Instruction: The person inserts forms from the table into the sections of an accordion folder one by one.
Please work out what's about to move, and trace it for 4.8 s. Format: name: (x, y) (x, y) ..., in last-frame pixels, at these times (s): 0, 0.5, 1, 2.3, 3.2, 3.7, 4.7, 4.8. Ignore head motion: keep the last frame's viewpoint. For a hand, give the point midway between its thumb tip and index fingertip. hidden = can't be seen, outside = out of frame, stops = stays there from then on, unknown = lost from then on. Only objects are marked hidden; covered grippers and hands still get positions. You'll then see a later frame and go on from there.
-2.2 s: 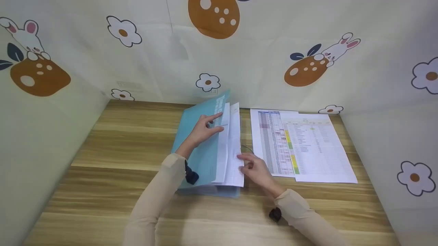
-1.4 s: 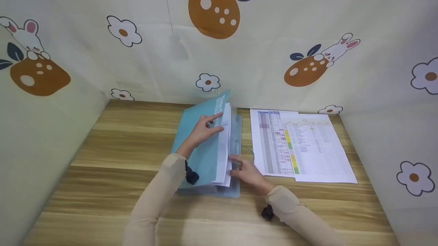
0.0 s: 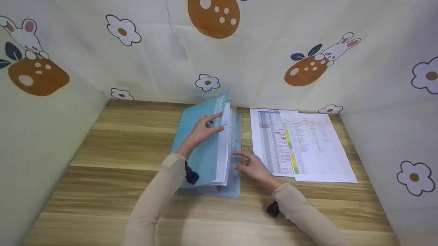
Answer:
right hand: (231, 162) (262, 146) (291, 142) (336, 153) (339, 158) (336, 155) (341, 149) (341, 148)

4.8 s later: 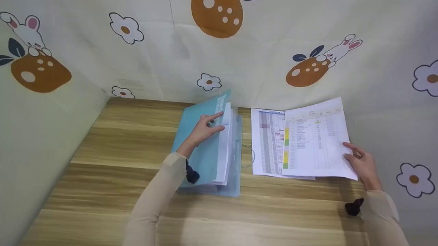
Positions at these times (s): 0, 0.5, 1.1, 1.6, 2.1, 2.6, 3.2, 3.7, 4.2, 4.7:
form with yellow and green stripe: (315, 141) (312, 136) (298, 133) (282, 135) (282, 133) (281, 134) (280, 137) (278, 140) (275, 144) (267, 146)
right hand: (341, 150) (338, 148) (325, 149) (308, 152) (303, 153) (299, 157) (298, 159) (295, 161) (292, 163) (285, 163)

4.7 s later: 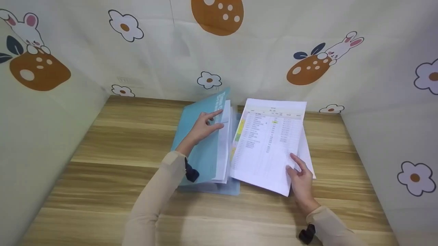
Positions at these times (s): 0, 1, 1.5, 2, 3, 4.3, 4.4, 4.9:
form with yellow and green stripe: (268, 145) (254, 145) (249, 146) (251, 141) (239, 144) (234, 146) stops
right hand: (286, 162) (276, 157) (274, 156) (272, 152) (250, 155) (235, 158) (234, 158) (229, 157)

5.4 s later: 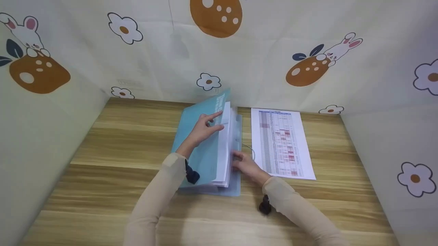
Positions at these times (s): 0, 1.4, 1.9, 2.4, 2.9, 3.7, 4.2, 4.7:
form with gray and red table: (281, 143) (281, 143) (281, 143) (280, 143) (280, 143) (284, 140) (292, 136) (285, 138)
right hand: (227, 159) (291, 146) (305, 147) (301, 149) (297, 150) (304, 149) (313, 147) (305, 150)

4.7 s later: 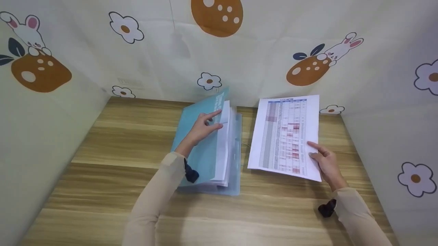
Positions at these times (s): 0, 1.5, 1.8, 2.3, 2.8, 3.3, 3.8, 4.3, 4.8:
form with gray and red table: (285, 137) (274, 141) (274, 143) (274, 144) (269, 143) (265, 143) (264, 146) (266, 140) (264, 145)
right hand: (306, 149) (292, 155) (293, 157) (292, 158) (288, 158) (283, 159) (283, 161) (284, 158) (280, 161)

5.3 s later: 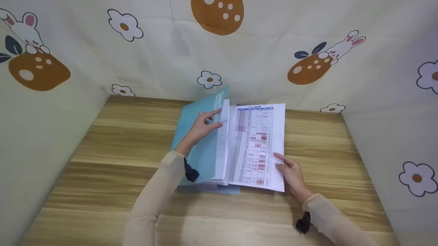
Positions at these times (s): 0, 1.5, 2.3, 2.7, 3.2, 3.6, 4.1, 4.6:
form with gray and red table: (255, 146) (240, 145) (237, 147) (236, 147) (235, 145) stops
right hand: (273, 161) (249, 157) (242, 155) (240, 156) (239, 154) (240, 153) (241, 159) (237, 158)

